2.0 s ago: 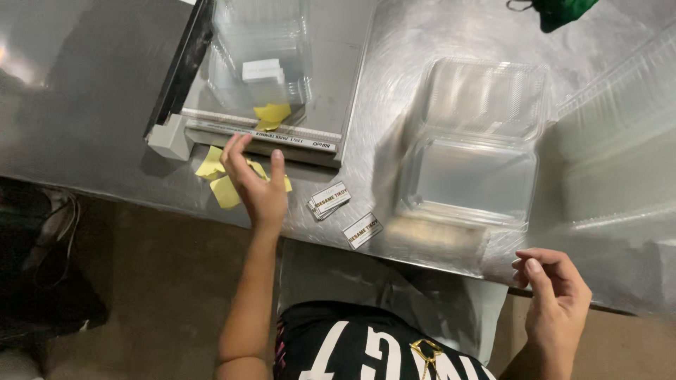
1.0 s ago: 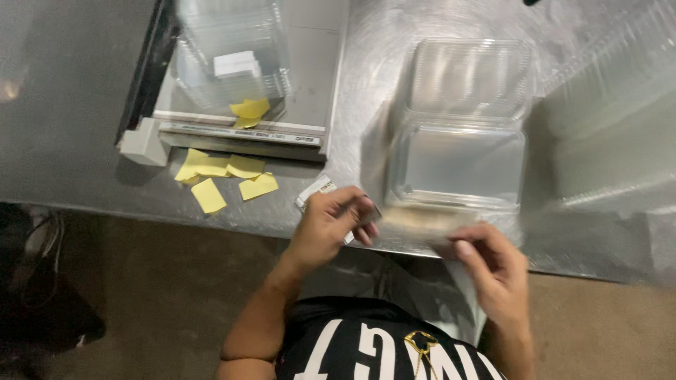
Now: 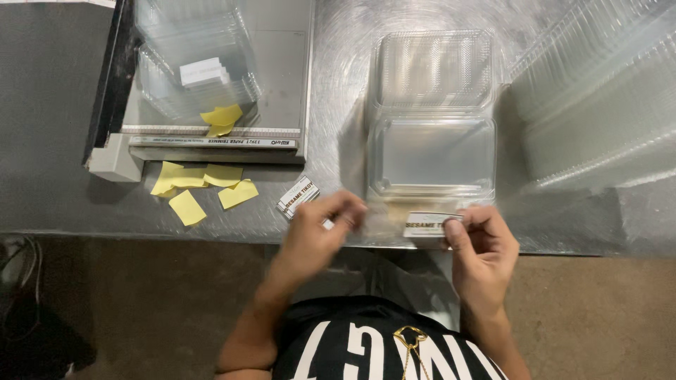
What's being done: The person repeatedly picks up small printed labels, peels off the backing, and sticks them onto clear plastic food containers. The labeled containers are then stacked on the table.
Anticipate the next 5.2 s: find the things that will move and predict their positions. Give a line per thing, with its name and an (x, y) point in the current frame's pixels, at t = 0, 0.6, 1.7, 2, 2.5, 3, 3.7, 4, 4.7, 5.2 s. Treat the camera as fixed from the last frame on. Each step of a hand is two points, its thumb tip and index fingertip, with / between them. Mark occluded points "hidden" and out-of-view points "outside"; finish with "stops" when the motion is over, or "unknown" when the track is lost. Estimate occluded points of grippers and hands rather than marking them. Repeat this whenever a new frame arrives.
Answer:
white Sesame Tikoy label: (432, 225) (415, 232) (394, 238) (399, 239) (405, 241) (400, 239) (409, 245) (405, 251) (451, 208) (431, 157)
left hand: (357, 213)/(363, 212) (385, 258)/(374, 224) (398, 246)/(395, 241) (401, 247)/(397, 241) (406, 249)/(403, 244) (400, 247)/(397, 240) (413, 252)/(413, 253) (408, 260)/(406, 253) (375, 196)/(366, 177) (418, 156)/(404, 160)
right hand: (451, 225)/(456, 225) (441, 221)/(434, 231) (430, 248)/(421, 239) (430, 244)/(425, 247) (427, 246)/(424, 244) (428, 248)/(423, 248) (435, 248)/(431, 240) (429, 263)/(433, 265) (473, 211)/(475, 217) (448, 151)/(461, 172)

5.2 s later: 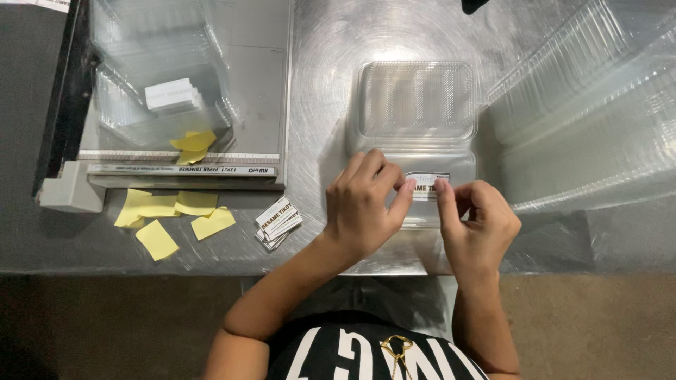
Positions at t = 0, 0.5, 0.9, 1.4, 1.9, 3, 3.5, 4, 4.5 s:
white Sesame Tikoy label: (425, 187) (429, 176) (425, 180) (414, 215) (408, 210) (406, 218) (288, 160) (98, 67) (171, 98)
clear plastic clamshell container: (415, 144) (416, 138) (415, 141) (420, 171) (420, 171) (421, 171) (425, 160) (117, 56) (166, 60)
short stack of clear clamshell containers: (413, 149) (412, 146) (413, 147) (418, 175) (418, 175) (419, 174) (416, 180) (411, 175) (416, 180)
left hand: (410, 184)/(396, 187) (411, 172)/(381, 163) (405, 163)/(384, 144) (432, 215)/(404, 166) (438, 266)/(424, 178) (432, 271)/(429, 186) (411, 234)/(401, 146) (69, 82)/(137, 60) (124, 90)/(118, 81)
right hand: (440, 178)/(453, 199) (429, 180)/(485, 166) (465, 177)/(479, 168) (492, 223)/(492, 206) (491, 256)/(479, 241) (482, 250)/(468, 262) (470, 261)/(477, 251) (470, 250)/(473, 256) (454, 258)/(434, 227)

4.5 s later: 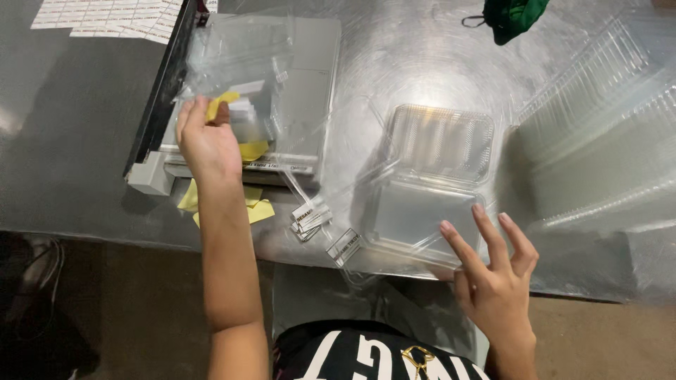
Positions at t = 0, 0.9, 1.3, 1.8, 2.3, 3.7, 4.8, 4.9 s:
white Sesame Tikoy label: (344, 247) (344, 247) (341, 239) (343, 235) (395, 260) (424, 271) (402, 299) (412, 311)
clear plastic clamshell container: (428, 190) (434, 164) (433, 172) (435, 172) stops
short stack of clear clamshell containers: (431, 184) (428, 169) (428, 176) (432, 175) (440, 181) stops
yellow label backing paper: (221, 103) (216, 206) stops
yellow label backing paper: hidden hidden hidden hidden hidden hidden (420, 293) (414, 315)
left hand: (195, 98)/(190, 93) (219, 185)/(205, 166) (349, 252)/(335, 230) (343, 235)/(339, 232) (390, 254)/(394, 245) (419, 266)/(418, 262) (402, 279)/(413, 282) (409, 303)/(405, 296)
right hand: (467, 261)/(446, 227) (453, 239)/(476, 216) (439, 246)/(470, 219) (413, 242)/(415, 211) (427, 265)/(427, 253) (443, 282)/(443, 269) (426, 306)/(431, 297) (424, 305)/(429, 294)

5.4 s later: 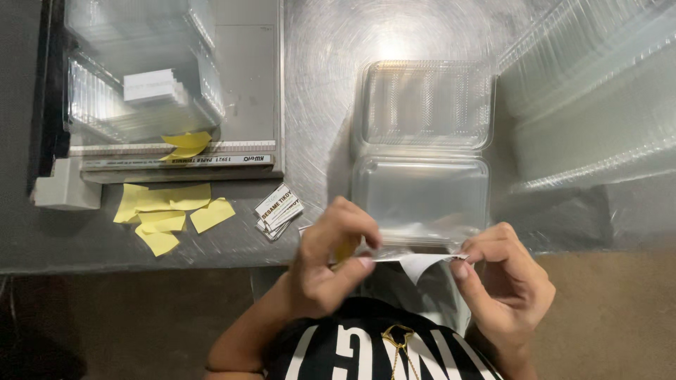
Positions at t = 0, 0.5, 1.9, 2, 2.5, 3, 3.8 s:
white Sesame Tikoy label: (419, 261) (431, 211) (235, 93) (215, 81) (179, 81) (151, 81) (151, 81)
white Sesame Tikoy label: (276, 205) (276, 205) (276, 205) (276, 205) (276, 205) (276, 205) (309, 220)
clear plastic clamshell container: (425, 153) (425, 153) (372, 98) (216, 53) (88, 15) (144, 44) (144, 44)
yellow label backing paper: (344, 249) hidden (330, 176) (277, 154) (163, 110) (190, 202) (212, 211)
left hand: (369, 257)/(370, 241) (420, 206)/(404, 208) (359, 191)/(347, 120) (208, 137)/(250, 66) (49, 58)/(124, 41) (190, 182)/(177, 168) (306, 218)/(301, 216)
right hand: (457, 262)/(466, 260) (442, 206)/(461, 218) (532, 238)/(538, 221) (534, 238)/(540, 224) (517, 243)/(515, 234) (511, 240)/(510, 233) (511, 249)/(522, 247)

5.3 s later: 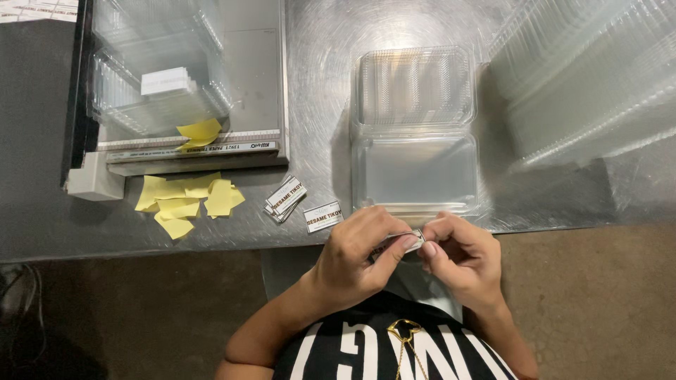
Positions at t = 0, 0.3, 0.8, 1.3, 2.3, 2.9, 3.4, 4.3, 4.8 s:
white Sesame Tikoy label: (399, 242) (396, 240) (396, 240) (399, 245) (405, 285) (425, 213) (414, 186) (429, 185) (410, 170)
left hand: (409, 240)/(404, 239) (404, 236)/(400, 232) (406, 236)/(400, 233) (410, 243)/(412, 243) (404, 271)/(397, 261) (400, 214)/(387, 213) (396, 179)/(383, 185) (430, 221)/(407, 146) (409, 224)/(396, 142)
right hand: (425, 245)/(425, 245) (428, 248)/(423, 239) (426, 249)/(422, 245) (424, 250)/(420, 248) (414, 270)/(421, 263) (443, 220)/(446, 224) (429, 184)/(441, 195) (487, 183)/(492, 176) (494, 206)/(503, 181)

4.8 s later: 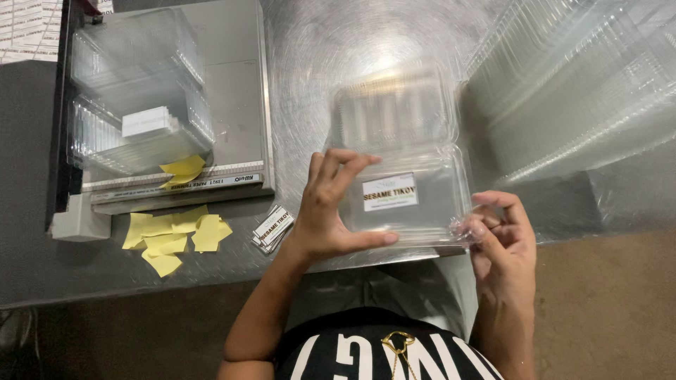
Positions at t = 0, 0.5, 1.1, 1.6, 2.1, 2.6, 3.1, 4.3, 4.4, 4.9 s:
white Sesame Tikoy label: (390, 192) (85, 75) (139, 114) stops
white Sesame Tikoy label: (302, 244) (302, 244) (302, 244) (302, 244) (305, 237) (304, 239) (308, 239) (313, 240) (313, 240) (319, 254)
clear plastic clamshell container: (399, 151) (60, 49) (131, 88) stops
yellow label backing paper: hidden (155, 141) (169, 222) (182, 219) stops
left hand: (390, 246)/(375, 166) (65, 116)/(99, 69) (122, 185)/(95, 175) (293, 226)/(269, 208) (312, 236)/(304, 228) (317, 236)/(308, 219) (318, 225)/(308, 225) (319, 231)/(320, 225) (317, 232)/(318, 226) (313, 240)/(320, 236)
right hand: (473, 225)/(480, 200) (464, 221)/(469, 214) (466, 222)/(469, 217) (468, 225)/(468, 221) (466, 227)/(468, 223) (464, 228)/(466, 222) (464, 228)/(465, 224) (465, 229)/(464, 224) (464, 230)/(463, 224) (489, 252)/(499, 248)

